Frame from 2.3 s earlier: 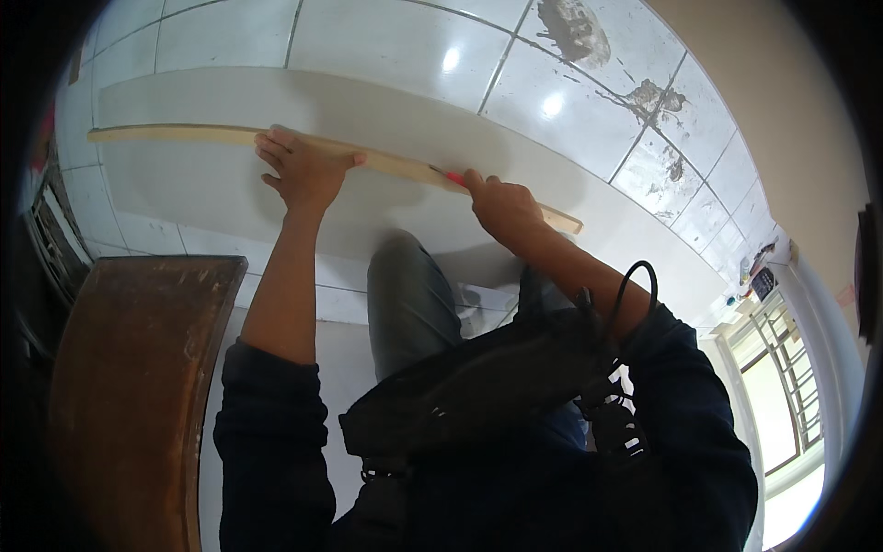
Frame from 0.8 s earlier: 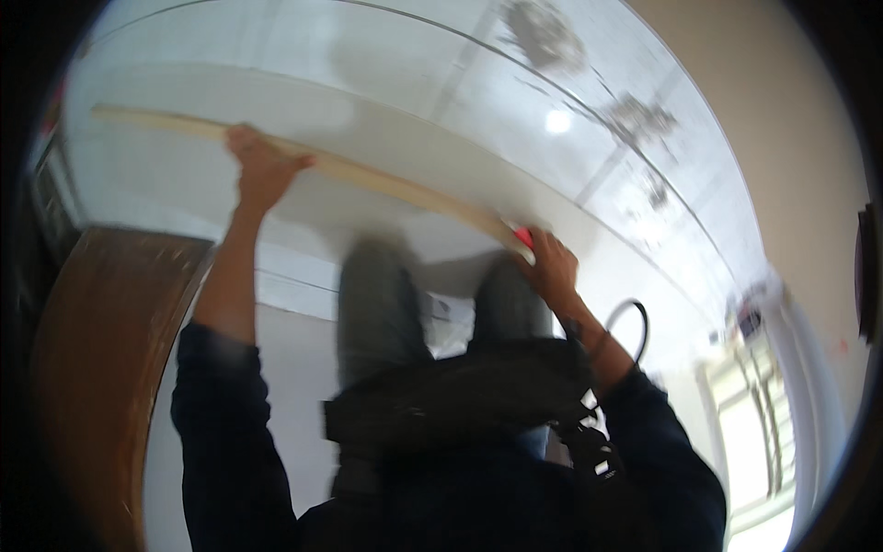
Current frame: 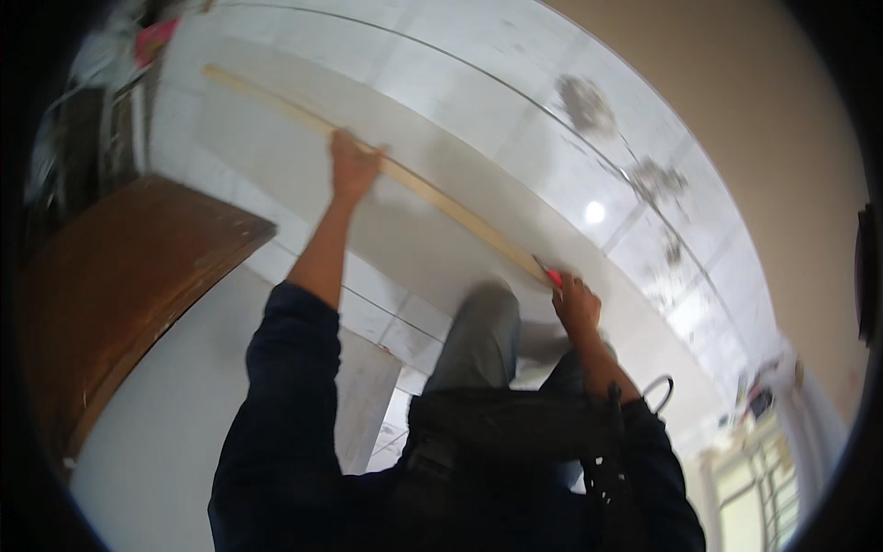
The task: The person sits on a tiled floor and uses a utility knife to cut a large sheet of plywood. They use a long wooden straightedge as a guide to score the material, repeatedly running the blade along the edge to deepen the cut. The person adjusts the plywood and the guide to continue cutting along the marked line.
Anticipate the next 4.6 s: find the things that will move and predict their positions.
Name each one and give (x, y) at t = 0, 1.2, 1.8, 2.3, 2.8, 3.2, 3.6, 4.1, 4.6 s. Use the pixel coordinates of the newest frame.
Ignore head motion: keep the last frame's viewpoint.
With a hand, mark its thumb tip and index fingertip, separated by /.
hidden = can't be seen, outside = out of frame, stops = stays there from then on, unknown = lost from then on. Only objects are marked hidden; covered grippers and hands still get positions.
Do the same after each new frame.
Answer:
long wooden straightedge: (407, 178) (593, 328) (561, 315) (582, 315) stops
red utility knife: (556, 279) (629, 355) (625, 348) (654, 365) (659, 377) stops
left hand: (385, 148)/(339, 130) (472, 240)/(418, 201) (453, 250)/(405, 212) (474, 229)/(422, 215) (504, 252)/(443, 217) (509, 254)/(445, 220) (503, 252)/(442, 219) (508, 249)/(444, 221) (487, 229)/(428, 219)
right hand: (561, 294)/(566, 278) (628, 361)/(634, 355) (624, 353)/(631, 345) (643, 370)/(656, 359) (656, 379)/(663, 372) stops

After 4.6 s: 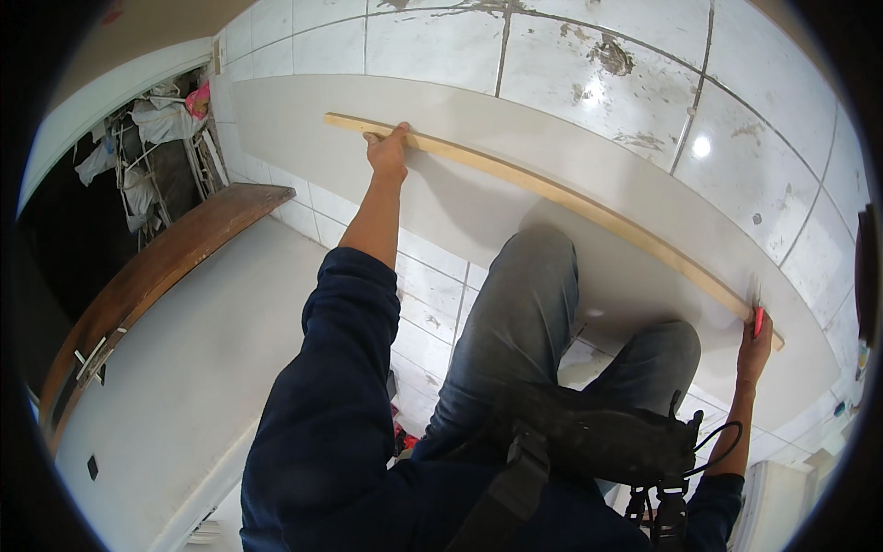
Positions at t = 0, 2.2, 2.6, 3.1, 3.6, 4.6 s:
long wooden straightedge: (574, 201) (613, 228) (615, 228) (576, 208) stops
left hand: (408, 126)/(367, 139) (395, 127)/(380, 134) (397, 127)/(380, 133) (388, 153)/(367, 138) (425, 142)/(367, 137) (422, 130)/(368, 139)

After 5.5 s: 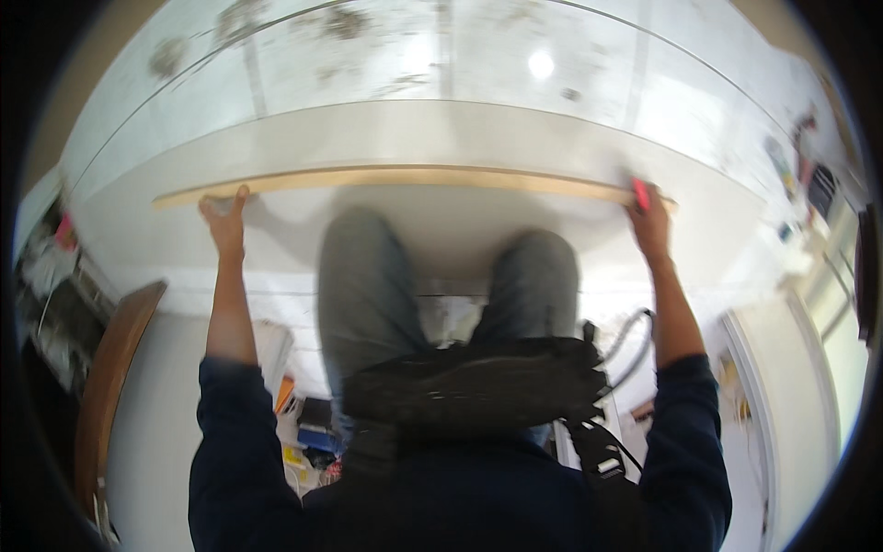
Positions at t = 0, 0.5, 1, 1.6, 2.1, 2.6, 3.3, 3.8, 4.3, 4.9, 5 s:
long wooden straightedge: (411, 174) (437, 169) (365, 172) (260, 174) (253, 167) (260, 169) (264, 167) (280, 169) (251, 173) (284, 171) (281, 174)
red utility knife: (642, 195) (635, 192) (541, 136) (240, 171) (248, 183) (240, 168) (236, 174) (257, 170) (234, 172) (271, 167) (277, 171)
left hand: (255, 182)/(212, 192) (347, 166)/(279, 164) (372, 164)/(282, 178) (371, 163)/(316, 165) (379, 163)/(342, 160) (374, 162)/(329, 158) (371, 157)/(336, 154) (373, 159)/(324, 155) (368, 159)/(314, 161) (366, 160)/(302, 164) (364, 160)/(294, 169)
right hand: (632, 209)/(643, 188) (626, 203)/(637, 190) (544, 149)/(535, 125) (256, 183)/(255, 164) (264, 179)/(252, 168) (250, 174)/(248, 162) (255, 178)/(254, 172) (274, 173)/(277, 167) (253, 175)/(252, 167) (287, 181)/(292, 168) (293, 182)/(298, 168)

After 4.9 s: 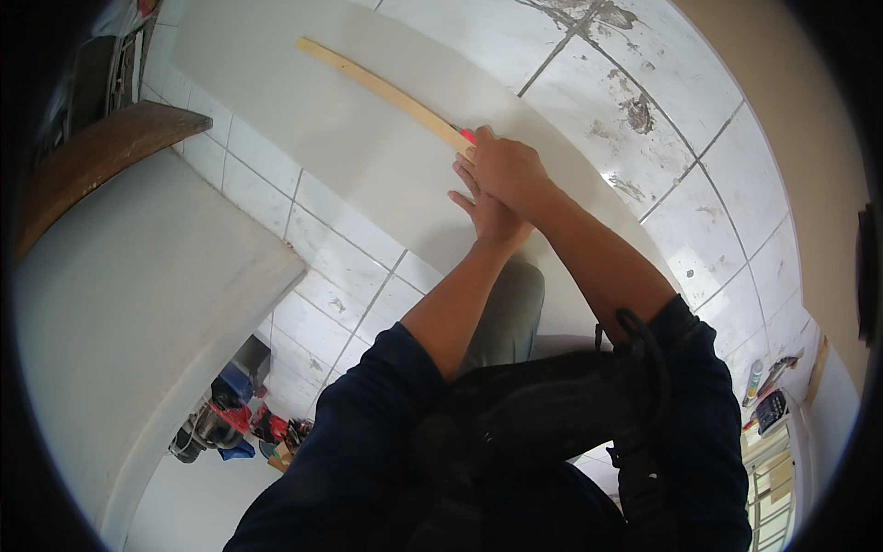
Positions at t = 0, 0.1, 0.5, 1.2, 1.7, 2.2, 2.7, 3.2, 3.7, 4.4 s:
long wooden straightedge: (459, 144) (457, 144) (504, 179) (521, 196) (531, 200) (543, 220) (546, 229) (542, 229) stops
red utility knife: (469, 135) (475, 145) (513, 173) (546, 201) (576, 233) (609, 274) (635, 310) (650, 332) (655, 340) (661, 347)
left hand: (539, 201)/(483, 154) (538, 200)/(475, 152) (533, 203)/(466, 153) (547, 213)/(464, 154) (542, 211)/(463, 152) (537, 210)/(457, 151) (526, 203)/(445, 146) unknown
right hand: (477, 162)/(487, 154) (484, 169)/(495, 161) (530, 194)/(533, 185) (565, 222)/(564, 212) (595, 255)/(593, 245) (625, 293)/(623, 282) (646, 328)/(647, 319) (659, 349)/(659, 340) (664, 356)/(663, 347) (668, 362)/(668, 352)

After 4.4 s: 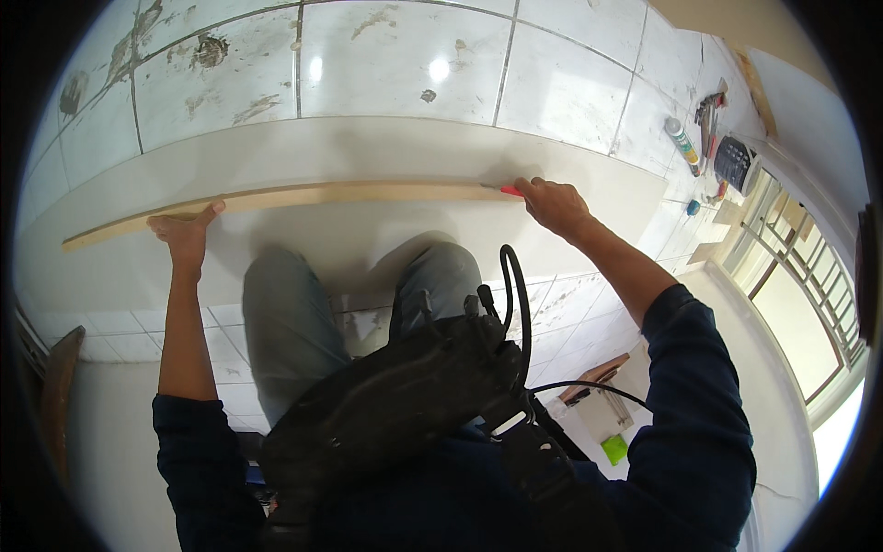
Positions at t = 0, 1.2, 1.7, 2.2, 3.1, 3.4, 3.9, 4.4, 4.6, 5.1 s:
long wooden straightedge: (283, 196) (310, 202) (372, 215) (396, 203) (422, 197) (426, 195) (416, 189) (409, 180) (397, 187) (386, 177)
red utility knife: (510, 190) (634, 154) (622, 144) (616, 148) (639, 60) (644, 60) (640, 57) (633, 53) stops
left hand: (218, 205)/(156, 219) (207, 207)/(152, 217) (252, 192)/(254, 197) (333, 179)/(300, 177) (329, 159)/(303, 212) (338, 160)/(307, 211) (341, 151)/(307, 202) (340, 146)/(307, 196) (346, 154)/(312, 203) (341, 164)/(312, 194)
right hand: (532, 199)/(525, 188) (628, 152)/(637, 155) (616, 146)/(624, 152) (610, 147)/(618, 153) (631, 57)/(643, 60) (631, 56)/(647, 63) (634, 56)/(645, 63) (623, 53)/(637, 55) (627, 56)/(637, 57) (623, 48)/(633, 48)

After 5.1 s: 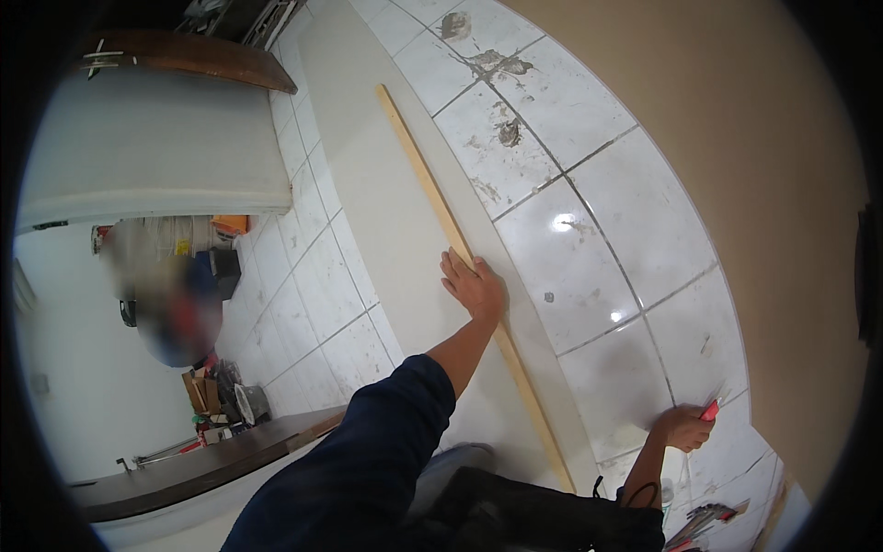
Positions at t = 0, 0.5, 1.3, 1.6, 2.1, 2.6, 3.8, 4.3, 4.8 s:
long wooden straightedge: (483, 301) (507, 401) (528, 440) (528, 431) (529, 429) (530, 431) (529, 435) (531, 435) (536, 441)
red utility knife: (709, 413) (705, 443) outside stops
left hand: (476, 264)/(448, 254) (503, 375)/(475, 361) (463, 293)/(453, 293) (486, 329)/(463, 322) (494, 337)/(478, 328) (489, 327)/(478, 321) (491, 340)/(475, 328) (492, 337)/(479, 330) (493, 331)/(483, 319)
right hand: (704, 406)/(712, 413) (700, 442)/(708, 445) (584, 550)/(576, 550) (584, 551)/(574, 547) (586, 551)/(577, 548) stops

